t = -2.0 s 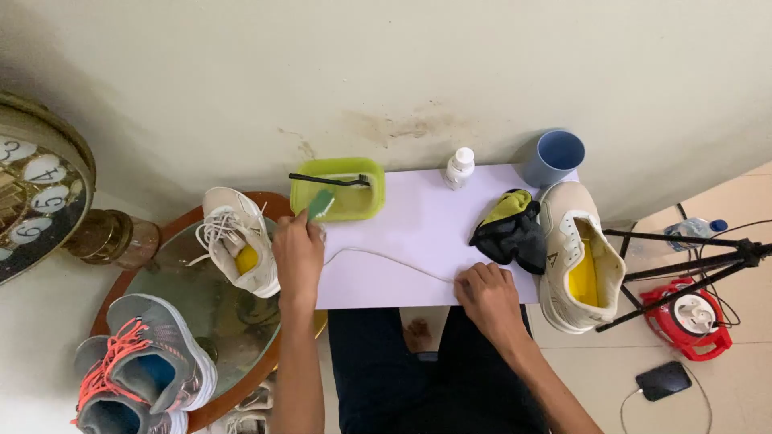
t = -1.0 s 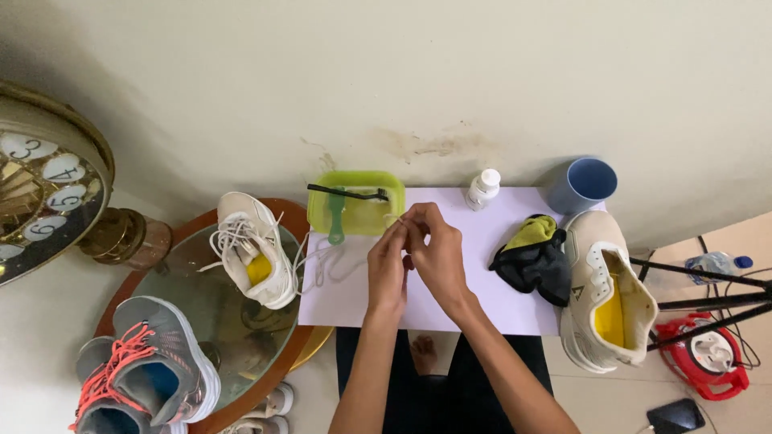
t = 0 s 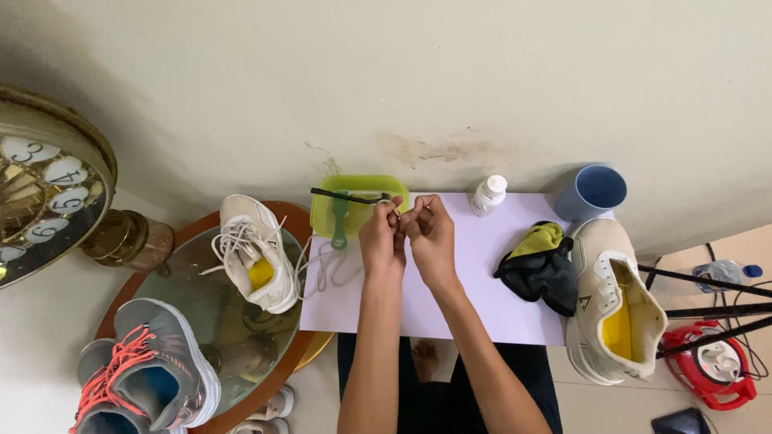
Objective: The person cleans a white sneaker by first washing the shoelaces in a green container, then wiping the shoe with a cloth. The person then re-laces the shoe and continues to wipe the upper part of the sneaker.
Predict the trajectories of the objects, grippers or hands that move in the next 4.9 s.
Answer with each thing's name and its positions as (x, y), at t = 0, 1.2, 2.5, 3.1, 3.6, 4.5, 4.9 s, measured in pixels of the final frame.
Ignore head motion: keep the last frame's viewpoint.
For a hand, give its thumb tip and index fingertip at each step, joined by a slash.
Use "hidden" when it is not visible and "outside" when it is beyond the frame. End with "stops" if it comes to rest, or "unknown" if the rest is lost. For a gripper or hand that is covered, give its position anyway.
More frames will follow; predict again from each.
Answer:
white shoelace: (353, 274) (323, 260) (323, 260) (322, 257) (358, 197) (393, 221) (391, 215)
left hand: (393, 204)/(399, 200) (381, 185)/(388, 181) (375, 189)/(383, 182) (382, 184)/(391, 181) (385, 193)/(396, 190) (380, 186)/(390, 185) (379, 184)/(390, 182)
right hand: (406, 218)/(412, 211) (391, 201)/(390, 219) (410, 205)/(396, 236) (400, 216)/(401, 230) (410, 187)/(391, 192) (414, 244)/(407, 263) (423, 226)/(413, 246)

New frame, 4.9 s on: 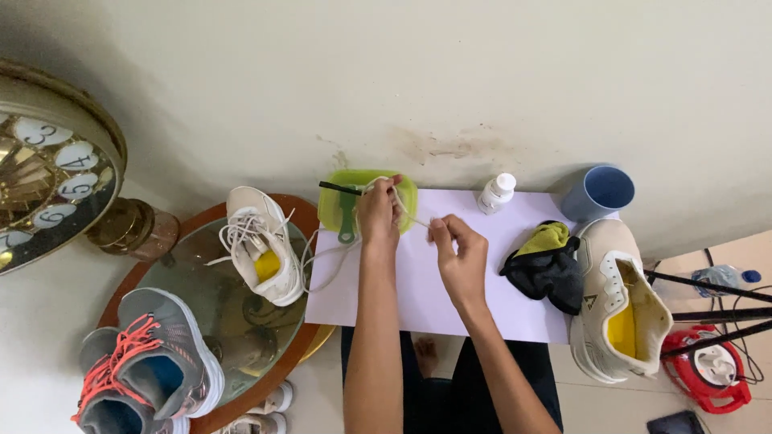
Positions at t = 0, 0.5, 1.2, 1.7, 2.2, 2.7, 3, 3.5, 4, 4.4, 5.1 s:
white shoelace: (404, 211) (373, 194) (369, 205) (387, 183) (406, 217) (406, 228) (401, 208) (403, 206) (403, 220) (406, 211) (407, 224)
left hand: (392, 179)/(402, 178) (398, 188)/(402, 190) (394, 186)/(403, 186) (396, 189)/(410, 182) (382, 179)/(395, 187) (382, 181)/(390, 193) (390, 182)/(393, 191) (391, 180)/(399, 190) (381, 178)/(392, 185) (387, 186)/(390, 186) (386, 183)/(395, 190)
right hand: (437, 222)/(426, 241) (442, 173)/(428, 189) (438, 190)/(425, 212) (454, 186)/(438, 203) (447, 206)/(434, 225) (432, 224)/(424, 245) (410, 212)/(411, 220) (410, 220)/(414, 242) (415, 236)/(418, 263) (424, 228)/(422, 253) (415, 239)/(416, 264)

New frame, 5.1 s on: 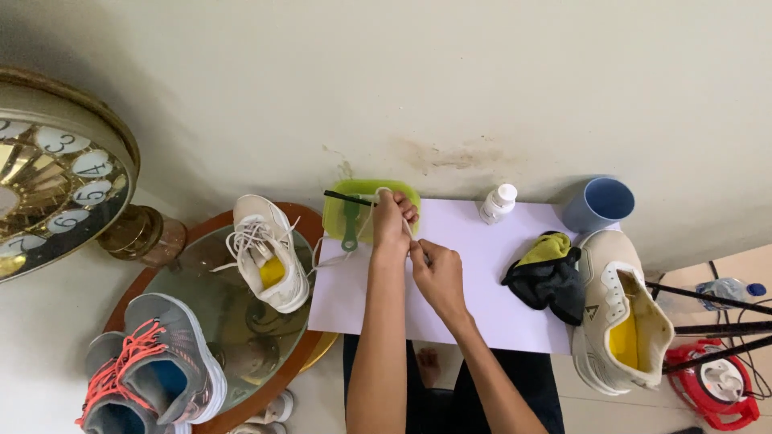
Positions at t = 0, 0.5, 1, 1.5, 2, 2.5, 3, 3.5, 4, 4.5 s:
white shoelace: (409, 231) (399, 240) (424, 190) (408, 216) (404, 242) (406, 210) (403, 234) (420, 178) (411, 210) (421, 243)
left hand: (388, 191)/(397, 198) (369, 184)/(377, 193) (398, 193)/(400, 206) (394, 193)/(405, 197) (372, 189)/(386, 194) (388, 189)/(397, 197) (371, 181)/(388, 190) (391, 185)/(402, 194) (397, 188)/(410, 194) (386, 188)/(400, 195)
right hand: (417, 246)/(417, 271) (417, 266)/(422, 298) (428, 195)/(413, 195) (412, 220)/(420, 246) (430, 275)/(425, 291) (412, 208)/(415, 217) (412, 252)/(420, 267) (411, 196)/(412, 185) (411, 218)/(419, 230) (430, 250)/(437, 267)

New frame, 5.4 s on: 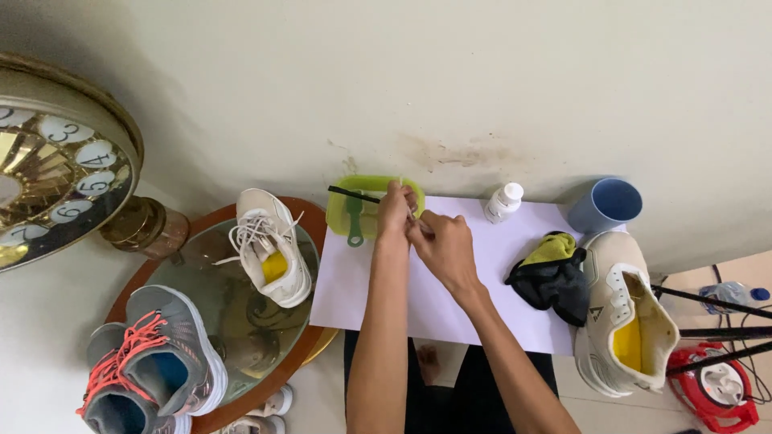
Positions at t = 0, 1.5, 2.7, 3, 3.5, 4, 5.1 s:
white shoelace: (415, 219) (456, 231) (470, 241) (480, 235) (470, 230) stops
black and yellow cloth: (551, 275) (551, 275) (551, 275) (563, 270) (528, 269) (504, 276) (528, 281)
left hand: (399, 185)/(413, 192) (421, 187)/(431, 185) (455, 240)/(456, 222) (457, 243)/(463, 223) (487, 269)/(492, 254) (495, 280)/(483, 280) (485, 284)/(500, 288)
right hand: (417, 227)/(425, 245) (461, 223)/(454, 241) (517, 238)/(513, 228) (527, 276)/(535, 237) (527, 248)/(523, 226) (483, 242)/(469, 234) (509, 222)/(500, 253)

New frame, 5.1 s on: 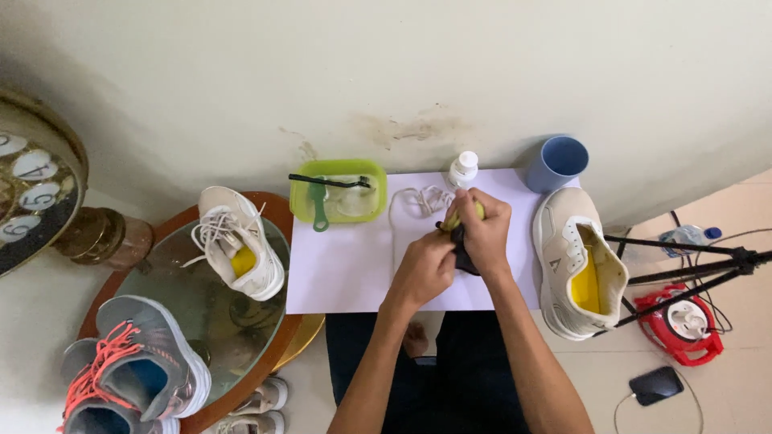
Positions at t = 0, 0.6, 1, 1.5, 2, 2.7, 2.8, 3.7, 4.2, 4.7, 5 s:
black and yellow cloth: (462, 235) (460, 235) (493, 210) (507, 213) stops
white sneaker with yellow insole: (578, 263) (578, 263) (578, 263) (572, 259) (506, 244) (486, 248) (492, 249) (435, 269) (439, 270) stops
left hand: (445, 252)/(460, 254) (464, 206)/(465, 189) (430, 222)/(430, 203) (463, 251)/(464, 235) (510, 247)/(497, 222) (468, 236)/(462, 223) (469, 242)/(461, 231) (425, 272)/(425, 253) (416, 267)/(416, 252) (410, 276)/(393, 259) (399, 267)/(397, 270)
right hand: (457, 188)/(452, 218) (474, 204)/(458, 213) (492, 175)/(503, 168) (559, 239)/(571, 214) (529, 238)/(510, 210) (513, 239)/(501, 222) (520, 247)/(510, 226) (440, 255)/(441, 250) (448, 278)/(446, 278) (457, 257)/(450, 249) (445, 249)/(439, 248)

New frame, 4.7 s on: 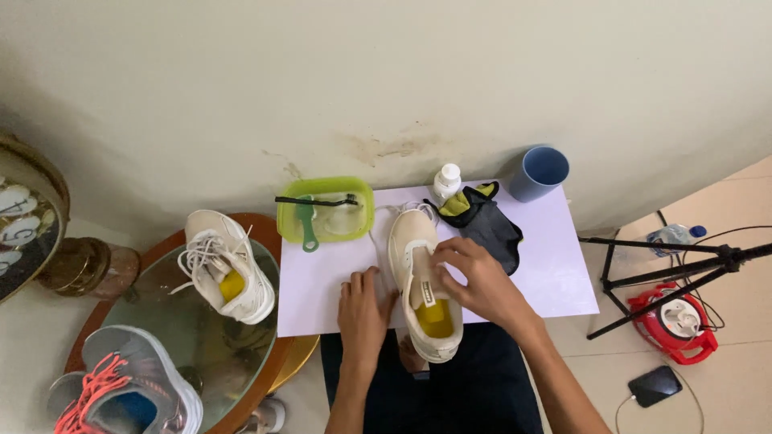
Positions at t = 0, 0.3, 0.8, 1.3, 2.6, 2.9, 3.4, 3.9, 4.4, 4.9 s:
white shoelace: (408, 207) (404, 209) (393, 218) (392, 222) (391, 225) (394, 227) (390, 227) (393, 230) (393, 229) (426, 211)
left hand: (395, 289)/(378, 272) (385, 281)/(384, 283) (399, 243)/(403, 235) (406, 248)/(408, 245) (401, 277)/(397, 241) (398, 275)/(396, 242) (410, 282)/(407, 248) (418, 299)/(426, 295) (419, 295)/(429, 290) (414, 285)/(423, 267)
right hand: (439, 270)/(432, 262) (428, 261)/(422, 261) (415, 268)/(412, 256) (414, 263)/(412, 255) (416, 261)/(422, 267) (429, 267)/(424, 273) (454, 244)/(449, 234) (455, 271)/(458, 261) (460, 266)/(460, 266) (476, 222)/(477, 207)

